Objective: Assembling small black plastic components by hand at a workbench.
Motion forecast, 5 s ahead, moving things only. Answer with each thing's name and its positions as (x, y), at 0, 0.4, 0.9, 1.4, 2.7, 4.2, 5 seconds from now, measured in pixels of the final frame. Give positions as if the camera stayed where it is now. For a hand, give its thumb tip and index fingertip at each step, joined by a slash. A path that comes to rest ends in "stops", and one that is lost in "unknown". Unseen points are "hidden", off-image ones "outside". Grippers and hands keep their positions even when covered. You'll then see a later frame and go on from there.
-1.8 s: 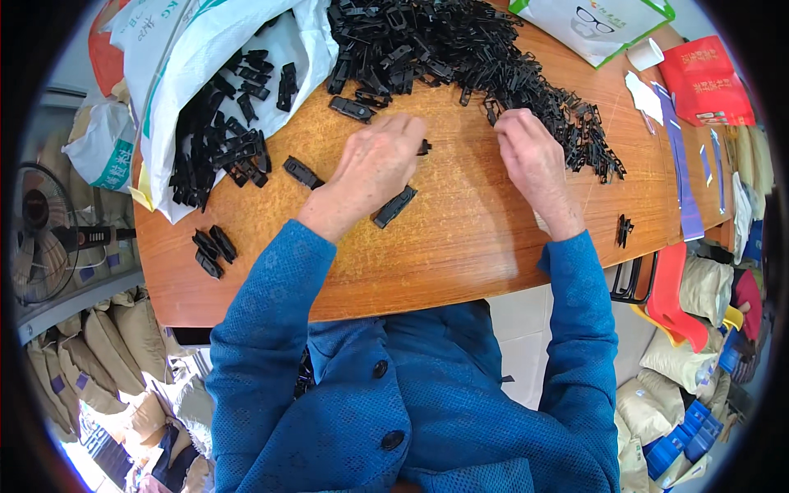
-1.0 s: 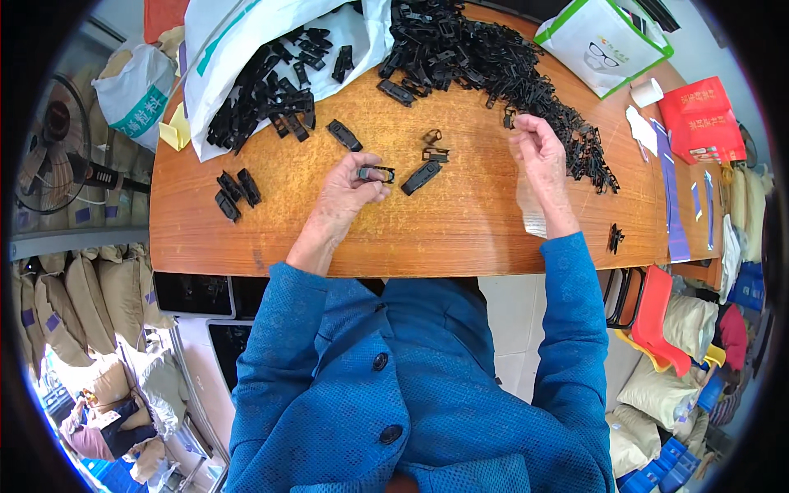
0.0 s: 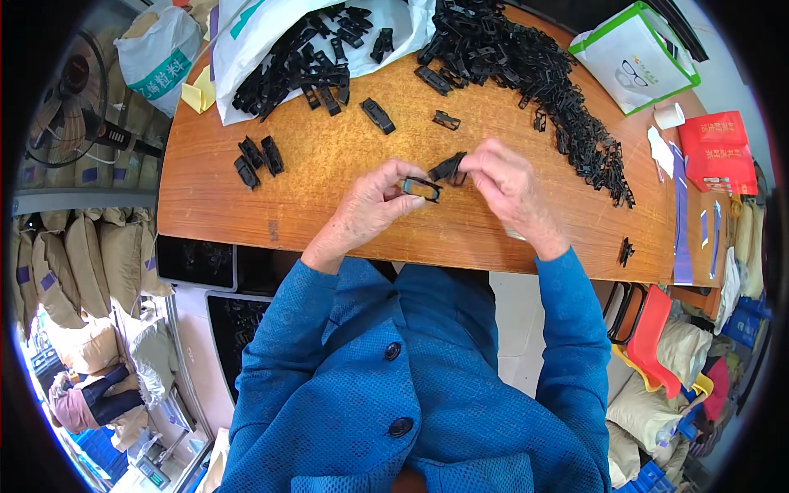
black plastic clip frame: (422, 189) (422, 206) (424, 195) (484, 179) (475, 188) (426, 199) (399, 162)
small black plastic insert: (459, 175) (440, 203) hidden hidden hidden hidden hidden
left hand: (419, 199)/(421, 178) (428, 221)/(428, 199) (434, 211)/(429, 194) (441, 155)/(419, 124) (280, 113)/(274, 105) (436, 208)/(436, 175) (426, 142)/(425, 124)
right hand: (477, 174)/(469, 168) (446, 215)/(444, 203) (439, 215)/(431, 198) (487, 193)/(487, 176) (484, 200)/(484, 182) (441, 209)/(438, 197) (535, 134)/(542, 127)

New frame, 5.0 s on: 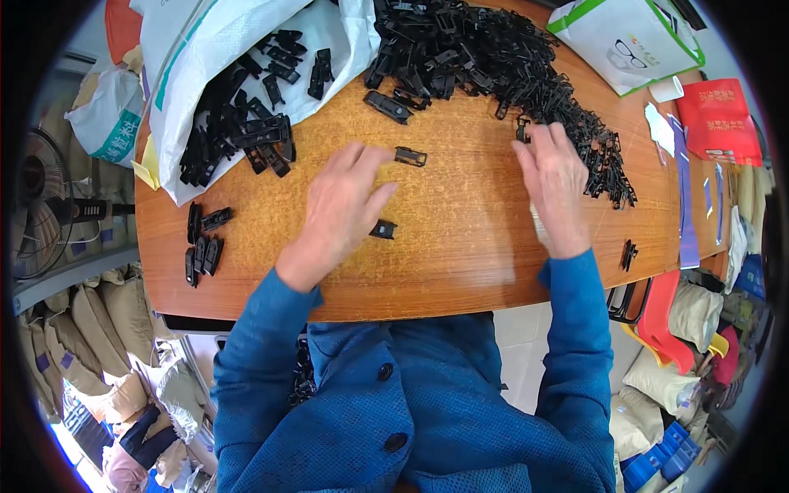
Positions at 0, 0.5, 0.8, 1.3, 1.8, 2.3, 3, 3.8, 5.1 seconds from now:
black plastic clip: (387, 106) (387, 106) (387, 106) (387, 106) (387, 106) (387, 106) (390, 127) (257, 238) (257, 238)
black plastic clip frame: hidden hidden hidden (421, 163) (412, 268) (425, 259) (468, 215) (481, 211) (412, 299)
black plastic clip frame: (411, 157) (436, 212) stops
small black plastic insert: (523, 128) (482, 170) (478, 172) (471, 181) (427, 260) hidden hidden hidden hidden
left hand: (389, 187)/(386, 167) (427, 202)/(426, 191) (397, 93)/(417, 78) (414, 151)/(409, 148) (411, 212)/(428, 207) (429, 214)/(441, 221) (367, 145)/(381, 132) (273, 164)/(277, 159) (421, 294)/(419, 256)
right hand: (518, 146)/(526, 138) (490, 180)/(492, 173) (497, 185)/(486, 173) (473, 192)/(473, 184) (454, 261)/(444, 260) (453, 256)/(444, 246) (477, 217)/(474, 199) (490, 210)/(486, 190) (430, 289)/(421, 281)

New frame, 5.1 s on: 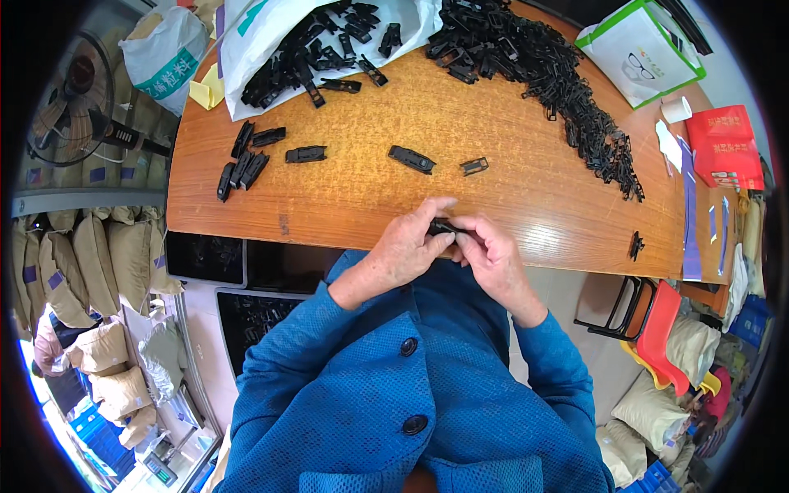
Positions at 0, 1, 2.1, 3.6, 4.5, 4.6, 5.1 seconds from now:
black plastic clip frame: (446, 228) (362, 170) (357, 153) stops
black plastic clip frame: (475, 165) (475, 165) (475, 165) (456, 154) (452, 178) (453, 177) (453, 167)
small black plastic insert: hidden (531, 93) (489, 184) (488, 175) (461, 175) (465, 175) hidden
left hand: (450, 236)/(453, 199) (369, 172)/(359, 170) (483, 192)/(499, 174) (446, 139)/(455, 126) (458, 189)/(463, 168) (453, 189)/(456, 166) (452, 172)/(452, 157)
right hand: (459, 233)/(452, 222) (538, 107)/(538, 97) (493, 185)/(491, 178) (491, 192)/(491, 186) (469, 188)/(466, 183) (471, 187)/(468, 182) (460, 181)/(460, 170)

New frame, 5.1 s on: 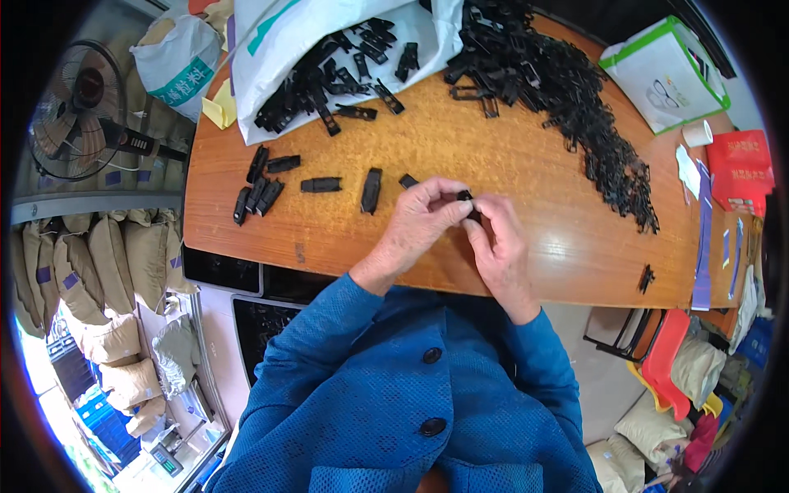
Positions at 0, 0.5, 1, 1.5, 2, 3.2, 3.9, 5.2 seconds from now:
black plastic clip frame: (467, 203) (481, 199) (475, 221) (469, 237) (466, 224) (468, 197) hidden (448, 199)
black plastic clip frame: hidden hidden hidden hidden hidden hidden (504, 195) (501, 233)
small black plastic insert: hidden hidden hidden hidden hidden (564, 139) (528, 190) hidden
black plastic clip cover: (388, 99) (397, 102) (463, 198) hidden hidden hidden hidden hidden
left hand: (466, 208)/(467, 191) (380, 102)/(397, 91) (456, 208)/(479, 174) (461, 235)/(482, 212) (469, 228)/(481, 202) (473, 113)/(494, 106) (494, 179)/(518, 168) (440, 208)/(444, 192)
right hand: (473, 219)/(474, 208) (485, 205)/(486, 188) (487, 218)/(480, 207) (476, 242)/(477, 236) (482, 236)/(476, 227) (563, 146)/(571, 141) (537, 205)/(537, 197) (513, 237)/(511, 224)

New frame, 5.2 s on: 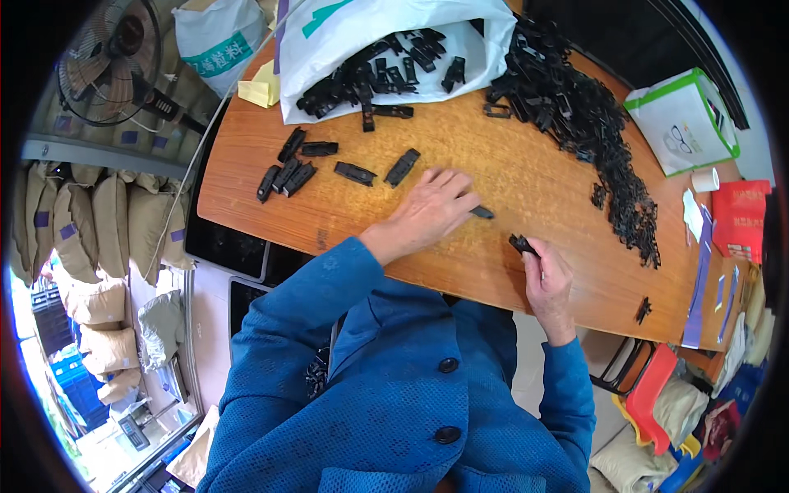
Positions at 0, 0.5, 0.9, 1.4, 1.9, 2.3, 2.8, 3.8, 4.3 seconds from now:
black plastic clip frame: (476, 210) (426, 200) stops
black plastic clip frame: (523, 246) (509, 230) (500, 227) (500, 249) (497, 242) (500, 226) (486, 195) stops
black plastic clip frame: (497, 110) (497, 110) (497, 110) (497, 110) (497, 110) (497, 110) (500, 114) (527, 239) (517, 229)
black plastic clip cover: (393, 111) (402, 111) (480, 189) (497, 238) hidden hidden hidden hidden hidden
left hand: (466, 217)/(472, 203) (392, 114)/(396, 105) (471, 199)/(483, 163) (485, 245)/(499, 217) (502, 249)/(507, 219) (506, 241)/(516, 218) (485, 124)/(487, 110) (537, 216)/(543, 229) (522, 209)/(518, 229)
right hand: (530, 254)/(530, 241) (513, 237)/(513, 221) (513, 225)/(505, 213) (508, 249)/(503, 240) (514, 247)/(511, 234) (511, 234)/(511, 225) (586, 172)/(589, 156) (547, 254)/(546, 246) (529, 246)/(532, 226)

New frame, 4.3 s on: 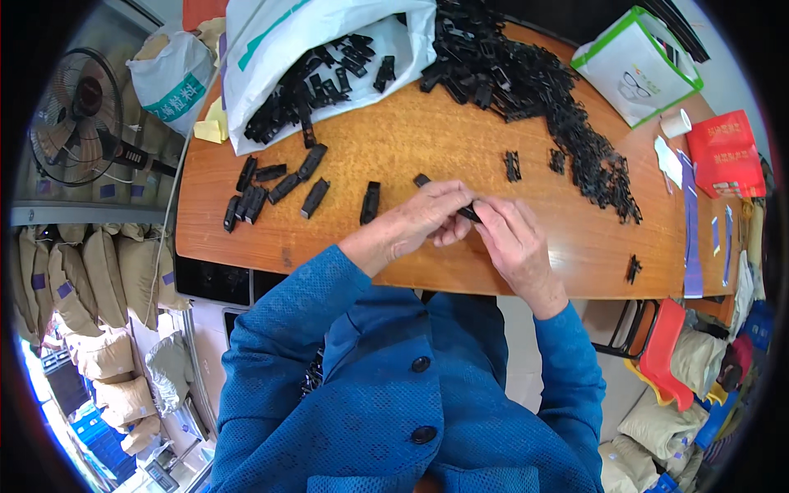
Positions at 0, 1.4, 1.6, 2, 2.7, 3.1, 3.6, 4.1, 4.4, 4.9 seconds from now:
black plastic clip frame: (470, 212) (471, 225) (473, 234) (473, 237) (462, 230) (455, 211) (431, 218) stops
black plastic clip frame: hidden hidden hidden hidden hidden hidden hidden (436, 89) (495, 169) (500, 188)
small black plastic insert: (512, 165) (512, 165) (512, 165) (512, 165) (512, 165) (512, 165) (515, 163) (535, 160) (517, 174) (521, 186)
black plastic clip cover: hidden (452, 203) (457, 214) (459, 221) hidden hidden hidden hidden hidden hidden
left hand: (471, 190)/(472, 211) (429, 210)/(459, 190) (434, 218)/(463, 203) (439, 224)/(467, 210) (473, 238)/(466, 231) (466, 218)/(463, 219) (441, 102)/(428, 88) (442, 107)/(434, 106) (501, 180)/(497, 156) (516, 200)/(512, 172)
right hand: (486, 226)/(482, 206) (484, 226)/(478, 209) (489, 236)/(483, 221) (486, 239)/(481, 225) (482, 241)/(480, 227) (471, 225)/(471, 219) (512, 169)/(520, 158) (543, 160)/(542, 154) (529, 172)/(530, 165) (526, 188)/(524, 184)

